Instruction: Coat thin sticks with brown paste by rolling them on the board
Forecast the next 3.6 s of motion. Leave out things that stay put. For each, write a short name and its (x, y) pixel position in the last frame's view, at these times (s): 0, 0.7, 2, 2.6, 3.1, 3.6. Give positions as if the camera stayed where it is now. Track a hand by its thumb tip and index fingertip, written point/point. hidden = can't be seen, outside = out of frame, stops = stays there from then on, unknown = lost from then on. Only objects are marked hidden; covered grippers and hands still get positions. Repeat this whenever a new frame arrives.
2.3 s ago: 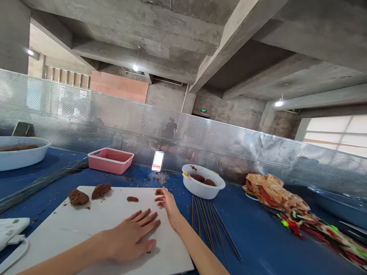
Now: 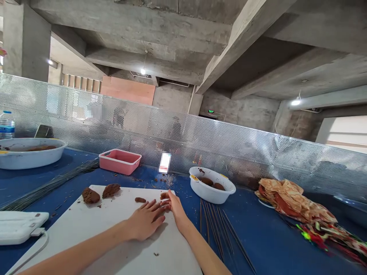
left hand: (164, 218)/(168, 208) (161, 218)/(166, 208) (145, 201)/(149, 202) (138, 194)/(141, 188) (153, 239)/(161, 221) (161, 219)/(166, 206)

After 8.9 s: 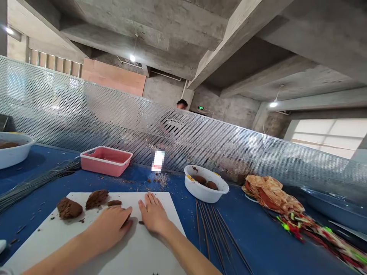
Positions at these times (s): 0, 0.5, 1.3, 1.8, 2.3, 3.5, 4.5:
thin stick coated with brown paste: (140, 222) hidden hidden (140, 223) (128, 245) (124, 245) (125, 241)
left hand: (129, 220)/(127, 224) (120, 235)/(122, 239) (120, 235)/(121, 238) (122, 221)/(121, 227) (124, 237)/(123, 240) (130, 207)/(122, 217) (127, 211)/(118, 220)
right hand: (140, 202)/(146, 195) (137, 223)/(142, 207) (136, 222)/(139, 207) (138, 202)/(141, 193) (133, 234)/(134, 216) (130, 222)/(131, 208) (127, 220)/(130, 206)

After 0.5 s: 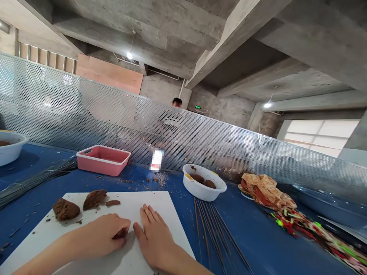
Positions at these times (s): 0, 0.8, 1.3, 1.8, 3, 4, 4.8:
thin stick coated with brown paste: hidden hidden (139, 222) (128, 245) (124, 245) (124, 241) (119, 252)
left hand: (119, 235)/(121, 239) (119, 235)/(120, 238) (121, 221)/(120, 227) (123, 237)/(123, 240) (129, 206)/(121, 217) (126, 210)/(116, 220) (125, 209)/(116, 220)
right hand: (136, 222)/(141, 207) (135, 222)/(138, 206) (137, 201)/(140, 193) (133, 234)/(133, 215) (129, 222)/(130, 208) (126, 219)/(129, 205) (122, 236)/(127, 214)

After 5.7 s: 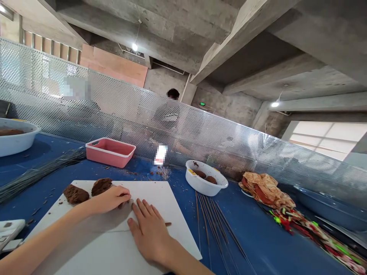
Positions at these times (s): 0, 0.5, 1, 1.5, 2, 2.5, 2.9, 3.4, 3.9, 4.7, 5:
thin stick coated with brown paste: (127, 231) (137, 214) (125, 229) (135, 219) (130, 230) (133, 227) (137, 231) (137, 229) (137, 233) (137, 220) (126, 235)
right hand: (131, 218)/(133, 203) (133, 196)/(133, 187) (128, 219)/(130, 202) (131, 200)/(129, 190) (131, 214)/(131, 200) (129, 207)/(130, 195) (136, 210)/(135, 197) (136, 205)/(136, 194) (136, 212)/(137, 198) (134, 194)/(136, 186) (126, 219)/(129, 202)

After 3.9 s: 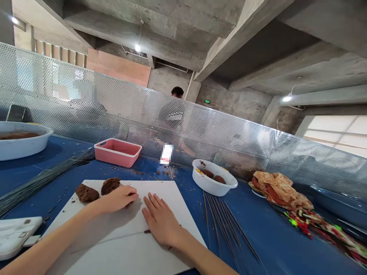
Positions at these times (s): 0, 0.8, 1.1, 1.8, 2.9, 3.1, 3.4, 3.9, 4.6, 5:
thin stick coated with brown paste: (146, 231) (146, 219) (135, 234) (143, 218) (143, 231) (137, 244) (134, 246) (143, 235) (141, 232) (140, 245)
left hand: (140, 195)/(129, 204) (139, 194)/(129, 201) (139, 194)/(129, 202) (130, 213)/(127, 210) (136, 185)/(126, 195) (136, 187)/(127, 196) (138, 188)/(128, 197) (136, 191)/(128, 200) (135, 195)/(127, 203) (136, 196)/(126, 203)
right hand: (144, 211)/(144, 197) (141, 193)/(143, 185) (135, 217)/(137, 201) (137, 194)/(135, 187) (137, 202)/(137, 192) (134, 222)/(136, 205) (131, 227)/(131, 209) (138, 206)/(138, 195) (136, 202)/(137, 192) (135, 221)/(135, 204)

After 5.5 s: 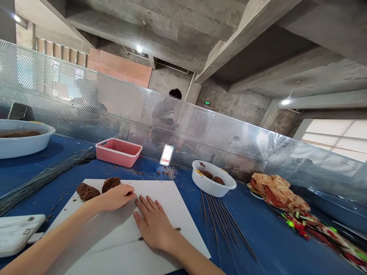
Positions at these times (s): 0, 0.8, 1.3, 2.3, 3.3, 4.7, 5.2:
left hand: (136, 193)/(127, 199) (136, 194)/(127, 199) (139, 197)/(129, 199) (142, 191)/(137, 195) (141, 180)/(133, 190) unknown
right hand: (137, 213)/(136, 199) (135, 221)/(136, 204) (135, 220)/(134, 204) (135, 217)/(133, 202) (135, 217)/(134, 202) (161, 194)/(161, 189) (163, 195)/(163, 187)

